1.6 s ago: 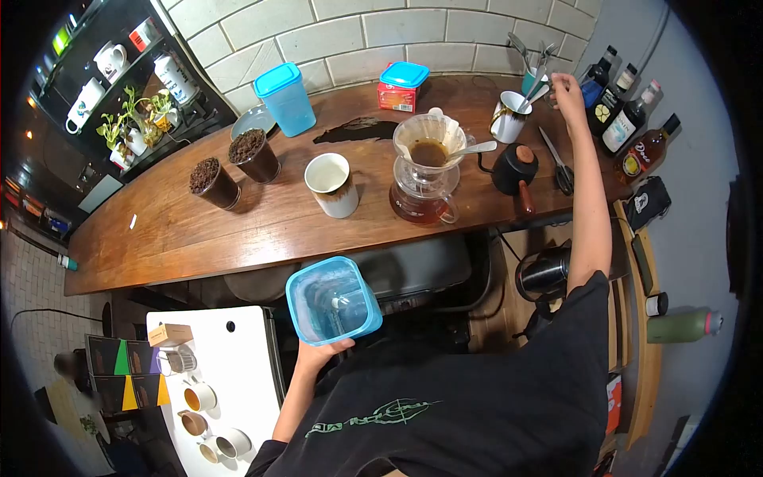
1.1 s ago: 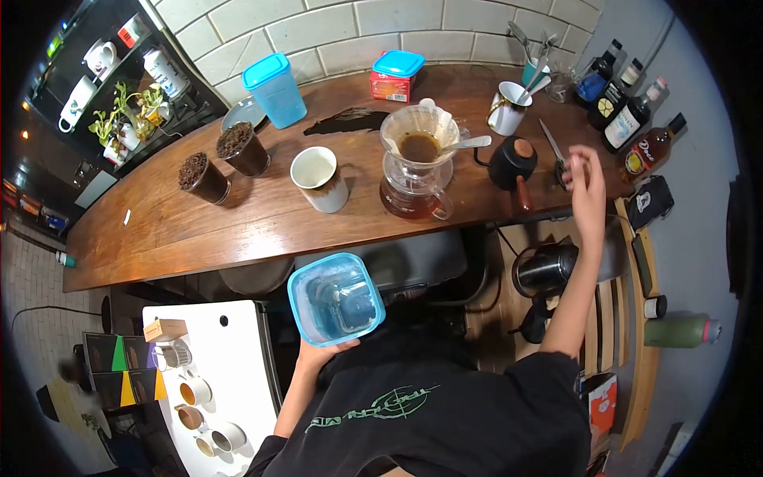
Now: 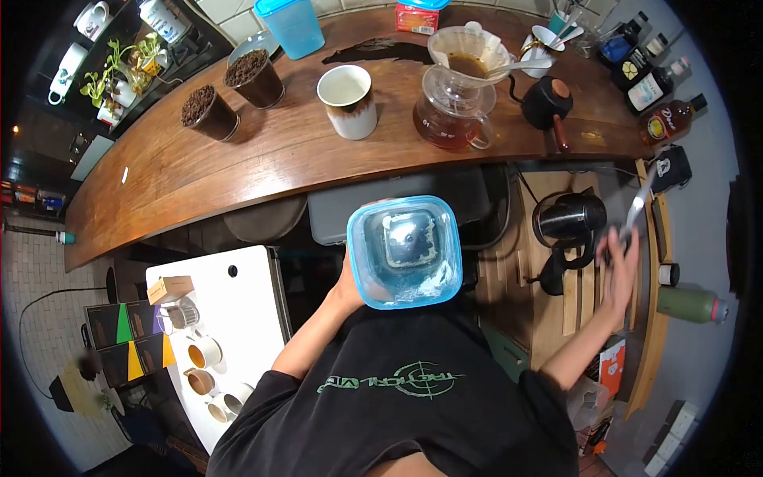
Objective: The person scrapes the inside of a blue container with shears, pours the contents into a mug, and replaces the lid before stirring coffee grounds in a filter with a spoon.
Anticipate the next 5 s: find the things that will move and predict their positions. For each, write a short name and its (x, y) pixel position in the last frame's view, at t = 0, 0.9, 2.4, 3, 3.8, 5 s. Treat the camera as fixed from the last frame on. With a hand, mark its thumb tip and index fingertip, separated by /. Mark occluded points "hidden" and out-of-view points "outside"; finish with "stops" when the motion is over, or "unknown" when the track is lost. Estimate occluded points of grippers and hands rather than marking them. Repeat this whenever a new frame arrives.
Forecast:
open blue plastic container: (404, 252) (403, 230) (397, 226) stops
black-handled shears: (632, 221) (440, 278) (430, 269) stops
left hand: (408, 279)/(390, 213) (414, 268)/(392, 206) stops
right hand: (614, 231)/(621, 220) (440, 280)/(436, 264) (437, 280)/(434, 266) (439, 277)/(436, 265) (436, 277)/(432, 263) (427, 278)/(425, 263)

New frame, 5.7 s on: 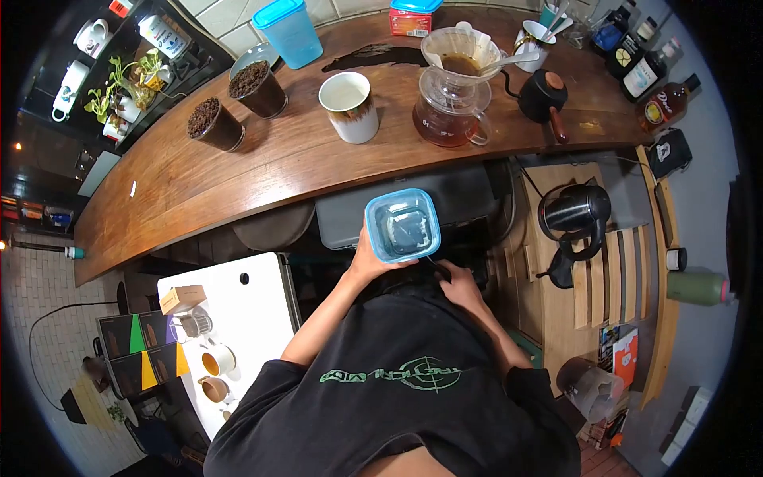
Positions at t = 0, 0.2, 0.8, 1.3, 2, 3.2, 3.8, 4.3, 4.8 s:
open blue plastic container: (402, 225) (403, 227) (397, 224) (400, 231) (409, 222) (446, 239) (444, 222) stops
black-handled shears: (438, 267) (445, 269) (447, 267) (445, 269) (468, 247) (484, 282) (479, 276) (532, 253) (490, 241)
left hand: (416, 262)/(391, 210) (415, 261)/(394, 207) (409, 255)/(389, 203) (411, 252)/(378, 208) (419, 247)/(375, 205) (438, 267)/(428, 207) (443, 253)/(424, 198) (434, 247)/(421, 194) (433, 244)/(426, 190)
right hand: (439, 275)/(436, 262) (447, 277)/(445, 265) (448, 275)/(447, 264) (447, 278)/(446, 265) (474, 262)/(462, 254) (500, 281)/(483, 281) (489, 279)/(471, 280) (537, 271)/(540, 259) (506, 260)/(507, 245)

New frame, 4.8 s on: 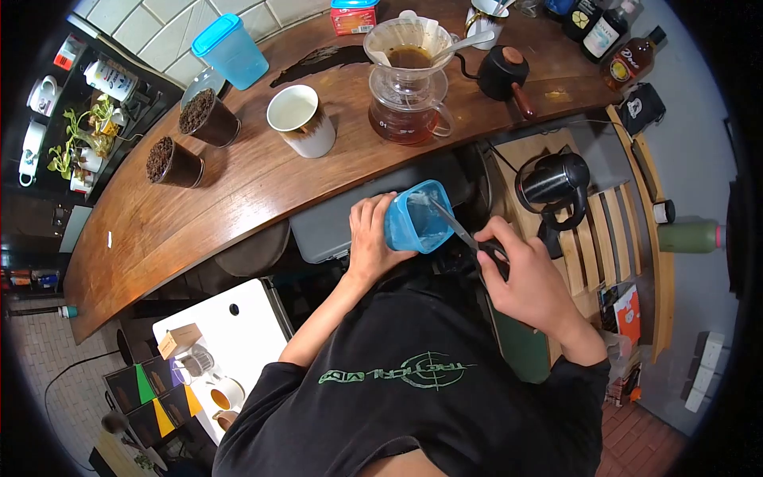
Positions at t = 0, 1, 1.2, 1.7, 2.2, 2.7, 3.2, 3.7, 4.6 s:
open blue plastic container: (418, 218) (414, 221) (417, 225) (416, 229) (419, 233) (421, 237) (422, 240) stops
black-handled shears: (469, 240) (444, 239) (430, 228) (428, 229) (430, 230) (437, 234) (435, 244) (439, 243) (447, 240)
right hand: (488, 256)/(487, 240) (471, 259)/(465, 236) (455, 248)/(448, 233) (446, 250)/(445, 244) (448, 256)/(435, 239) (450, 254)/(449, 250) (446, 260)/(445, 254) (448, 266)/(437, 252) (460, 261)/(457, 255)

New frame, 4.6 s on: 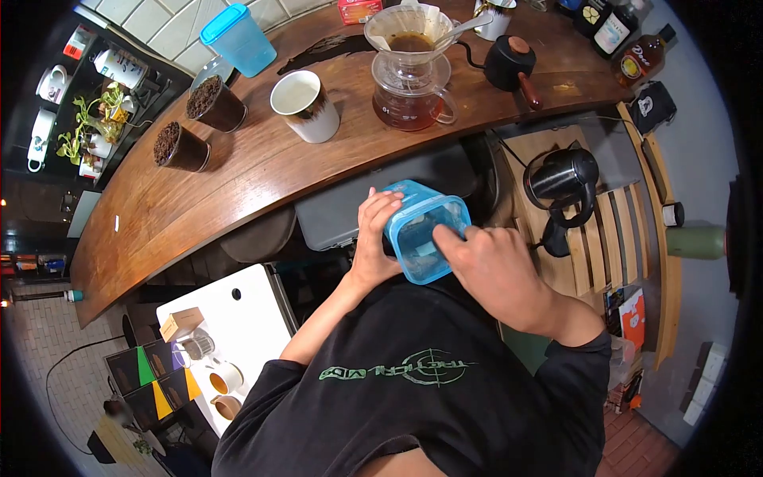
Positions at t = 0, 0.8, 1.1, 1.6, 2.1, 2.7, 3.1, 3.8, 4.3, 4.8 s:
open blue plastic container: (423, 230) (419, 226) (417, 224) (418, 223) (422, 223) (418, 221) (420, 224) (416, 206) (420, 210) hidden
black-handled shears: (446, 227) (420, 238) (425, 233) (428, 230) (437, 218) (431, 212) (431, 213) (461, 225) (471, 220) (475, 223)
left hand: (424, 247)/(400, 201) (418, 236)/(388, 191) (418, 235)/(387, 190) (418, 237)/(388, 189) (421, 242)/(396, 190) (419, 241)/(391, 188) (420, 243)/(391, 190) (411, 239)/(384, 179) (415, 244)/(390, 182) unknown
right hand: (459, 249)/(456, 242) (436, 253)/(425, 239) (439, 253)/(428, 237) (441, 244)/(434, 234) (446, 245)/(441, 236) (441, 239)/(433, 227) (439, 240)/(436, 231) (478, 259)/(484, 252) (482, 246)/(489, 230) (496, 232)/(510, 231)

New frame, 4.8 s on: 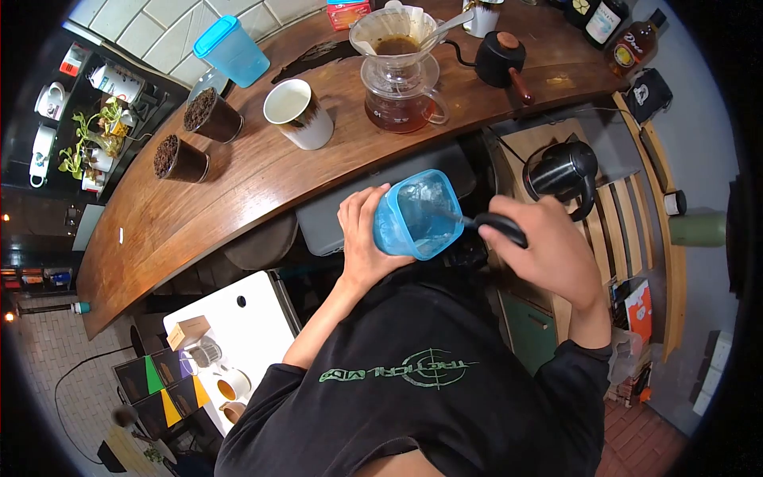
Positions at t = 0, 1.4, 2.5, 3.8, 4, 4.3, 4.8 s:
open blue plastic container: hidden (424, 222) (414, 207) (423, 215) (422, 212) (419, 207) (430, 208)
black-handled shears: (469, 222) (477, 222) (461, 209) (486, 244) (507, 227) (524, 210) (630, 172)
right hand: (489, 230)/(504, 228) (486, 239)/(491, 221) (475, 228)/(481, 217) (511, 263)/(517, 254) (531, 255)/(542, 239) (543, 215)/(552, 210) (656, 195)/(651, 193)

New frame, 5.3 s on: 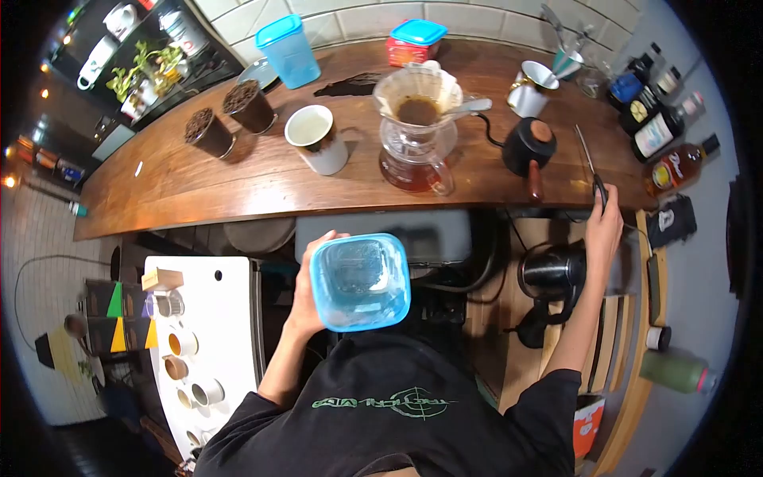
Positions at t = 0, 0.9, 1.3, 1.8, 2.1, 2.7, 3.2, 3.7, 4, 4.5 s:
open blue plastic container: (360, 281) (259, 97) (271, 86) (282, 85) (286, 83) (287, 85) (285, 84) (252, 94) (233, 102) (247, 109)
black-handled shears: (594, 174) (573, 160) (573, 159) (573, 162) (573, 162) (573, 162) (574, 161) (570, 158) (564, 154) hidden
left hand: (370, 308)/(330, 234) (249, 127)/(236, 58) (258, 112)/(257, 52) (266, 112)/(286, 62) (264, 117)/(299, 75) (256, 123)/(307, 97) (260, 121)/(306, 101) (256, 128)/(251, 70) (245, 134)/(216, 77) (254, 134)/(221, 89)
right hand: (603, 190)/(605, 187) (574, 182)/(588, 172) (573, 185)/(588, 173) (573, 186)/(587, 174) (572, 185)/(587, 176) (573, 186)/(586, 176) (573, 185)/(587, 176) (571, 182)/(589, 172) (584, 183)/(601, 178) (576, 240)/(568, 247)

